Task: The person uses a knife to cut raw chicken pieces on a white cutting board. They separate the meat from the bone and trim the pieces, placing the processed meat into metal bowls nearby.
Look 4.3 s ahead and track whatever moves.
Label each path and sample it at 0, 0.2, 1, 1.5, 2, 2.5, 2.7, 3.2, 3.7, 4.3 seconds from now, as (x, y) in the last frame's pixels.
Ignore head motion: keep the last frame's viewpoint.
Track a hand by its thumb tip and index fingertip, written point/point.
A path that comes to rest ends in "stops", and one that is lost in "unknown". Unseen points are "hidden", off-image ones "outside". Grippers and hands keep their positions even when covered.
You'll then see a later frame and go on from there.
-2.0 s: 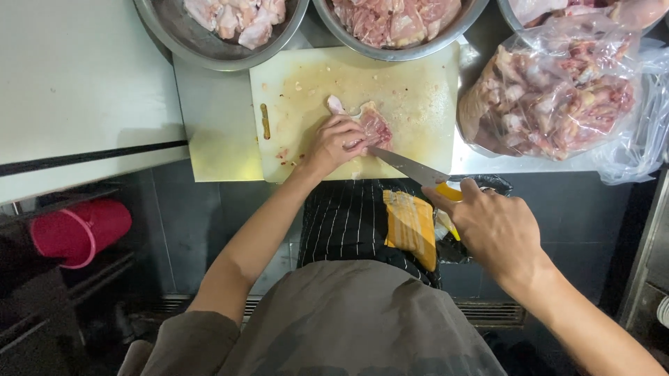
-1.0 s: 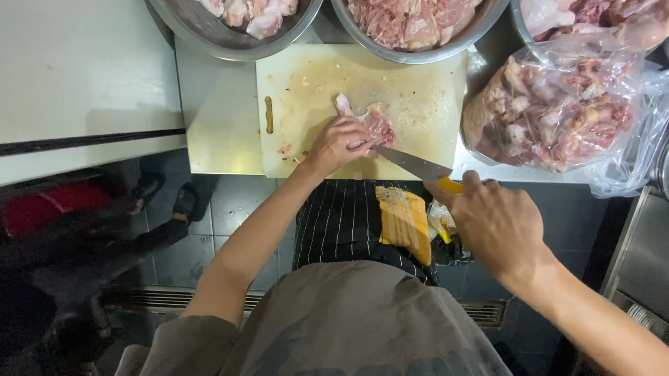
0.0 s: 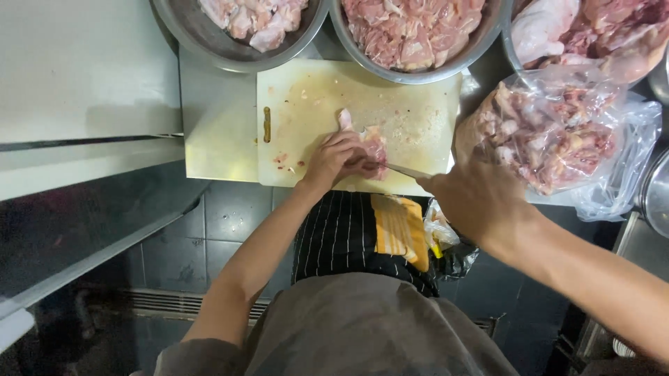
yellow-handled knife: (414, 174) (414, 169) (473, 186) (474, 191) (477, 211) (447, 216) (441, 213) (444, 188) (463, 176) (477, 179)
raw chicken leg: (367, 145) (369, 145) (378, 150) (380, 149) (385, 153) (377, 149) (381, 151) (418, 171) (409, 138) (378, 148)
left hand: (365, 158)/(361, 154) (378, 164)/(367, 159) (379, 156)/(373, 155) (392, 158)/(388, 152) (397, 157)/(389, 154) (363, 167)/(376, 153) (371, 169)/(386, 156) (413, 181)/(424, 174) (394, 165)/(413, 138) (378, 136)/(386, 128)
right hand: (456, 192)/(445, 191) (458, 181)/(448, 180) (516, 214)/(493, 205) (512, 234)/(491, 218) (501, 257)/(484, 239) (459, 259)/(448, 240) (451, 257)/(439, 234) (445, 233)/(437, 214) (461, 220)/(457, 202) (474, 224)/(471, 204)

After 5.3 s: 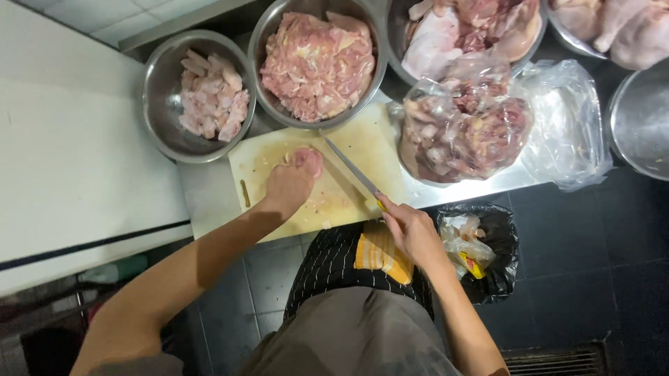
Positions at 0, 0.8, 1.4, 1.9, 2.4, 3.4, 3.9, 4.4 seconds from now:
yellow-handled knife: (363, 181) (372, 174) (318, 191) (313, 188) (310, 183) (300, 183) (297, 190) (298, 179)
left hand: (306, 176)/(304, 172) (331, 175)/(321, 170) (297, 186)/(307, 204) (295, 192)/(302, 206) (295, 187)/(294, 195) (295, 191)/(301, 202) (291, 195)/(295, 204) (287, 191)/(292, 200)
right hand: (385, 219)/(375, 199) (399, 200)/(385, 179) (354, 213)/(339, 198) (352, 214)/(333, 197) (348, 212)/(332, 193) (342, 209)/(321, 192) (342, 208)/(313, 192) (336, 206)/(321, 190)

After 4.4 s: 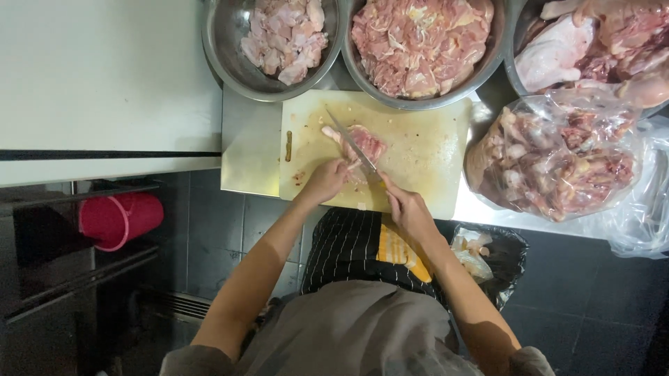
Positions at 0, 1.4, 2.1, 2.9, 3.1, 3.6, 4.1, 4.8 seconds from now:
yellow-handled knife: (362, 157) (388, 160) (394, 187) (435, 193) (435, 191) (416, 179) (401, 180) (364, 156)
raw chicken leg: (361, 145) (372, 152) (364, 150) (353, 170) (358, 161) (344, 144) stops
left hand: (347, 166)/(348, 176) (354, 166)/(363, 166) (363, 151)/(370, 153) (361, 166)/(360, 160) (362, 159)/(364, 146) (340, 161)/(344, 145) (354, 155)/(352, 150) (355, 164)/(357, 150)
right hand: (391, 198)/(382, 176) (404, 207)/(397, 179) (411, 232)/(407, 204) (440, 245)/(445, 217) (440, 243)/(444, 214) (431, 229)/(429, 197) (421, 230)/(416, 199) (390, 172)/(385, 156)

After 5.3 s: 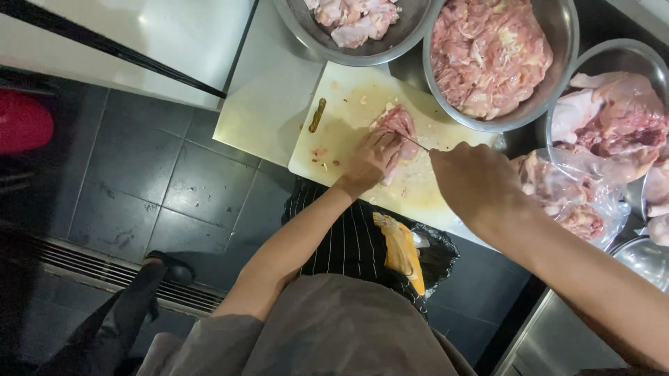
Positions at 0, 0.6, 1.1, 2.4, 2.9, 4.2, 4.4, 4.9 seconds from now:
yellow-handled knife: (424, 148) (435, 154) (473, 189) (473, 188) (469, 192) (476, 202) (482, 206) (486, 215)
raw chicken leg: (395, 138) (396, 144) (399, 150) (424, 162) (434, 166) (438, 170) stops
left hand: (399, 152)/(404, 142) (396, 154)/(400, 141) (412, 141)/(410, 141) (415, 178)/(423, 169) (430, 180)/(424, 172) (428, 166)/(442, 142) (431, 174)/(443, 142) (432, 184)/(452, 173)
right hand: (456, 180)/(453, 190) (464, 166)/(459, 179) (509, 221)/(479, 196) (514, 215)/(483, 186) (496, 226)/(480, 217) (498, 254)/(487, 235) (498, 261)/(487, 241) (496, 271)/(484, 247)

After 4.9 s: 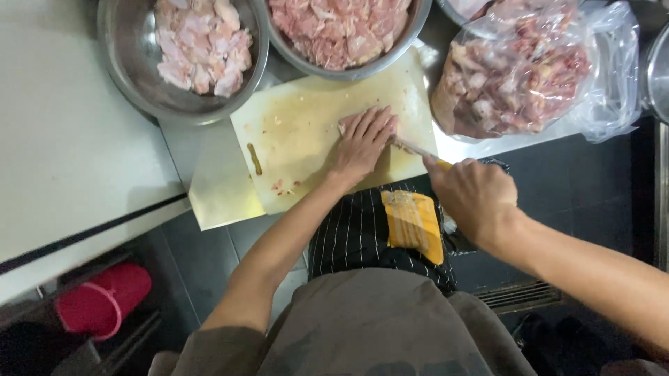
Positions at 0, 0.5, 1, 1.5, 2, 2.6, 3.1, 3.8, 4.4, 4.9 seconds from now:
yellow-handled knife: (420, 153) (429, 158) (438, 158) (429, 156) (428, 153) (444, 159) (490, 166) (439, 144) (431, 128) (438, 121)
raw chicken leg: (380, 129) (380, 134) (385, 134) (382, 127) (381, 128) (390, 128) (395, 130) (412, 149) (382, 154) (394, 156)
left hand: (382, 146)/(392, 124) (382, 142)/(389, 125) (388, 144)/(396, 121) (387, 139)/(394, 116) (382, 143)/(396, 121) (387, 146)/(399, 120) (396, 138)/(397, 116) (422, 139)/(413, 127) (399, 130)/(402, 123) (411, 137)/(406, 133)
right hand: (461, 199)/(442, 181) (476, 195)/(452, 175) (491, 192)/(464, 181) (481, 198)/(453, 177) (479, 198)/(451, 177) (501, 208)/(464, 183) (550, 218)/(509, 175) (450, 177)/(444, 152) (468, 169)/(453, 150) (480, 164)/(462, 146)

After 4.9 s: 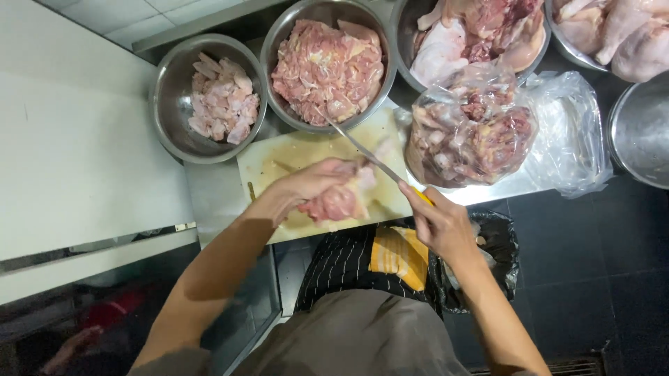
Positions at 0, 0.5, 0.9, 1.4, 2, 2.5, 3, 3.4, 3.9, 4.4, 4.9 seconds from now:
yellow-handled knife: (380, 165) (388, 147) (369, 164) (341, 169) (342, 176) (396, 195) (424, 197) (373, 182) (384, 206) (360, 212) (351, 214)
raw chicken leg: (343, 192) (358, 151) (323, 158) (299, 154) (313, 208) (337, 202) (333, 188) (345, 174) (332, 190) stops
left hand: (352, 176)/(358, 174) (361, 163)/(363, 151) (335, 148)/(326, 153) (308, 155)/(295, 147) (326, 194)/(329, 203) (371, 212)/(376, 210) (341, 188)/(341, 174) (341, 184)/(335, 170) (331, 185)/(334, 169) (332, 178)/(329, 173) (336, 178)/(334, 177)
right hand: (420, 204)/(400, 187) (414, 197)/(398, 171) (395, 226)/(388, 184) (362, 244)/(358, 195) (379, 219)/(355, 198) (436, 226)/(415, 211) (450, 239)/(441, 216) (399, 233)/(387, 202) (416, 250)/(403, 222) (386, 252)/(378, 234) (375, 250)/(370, 235)

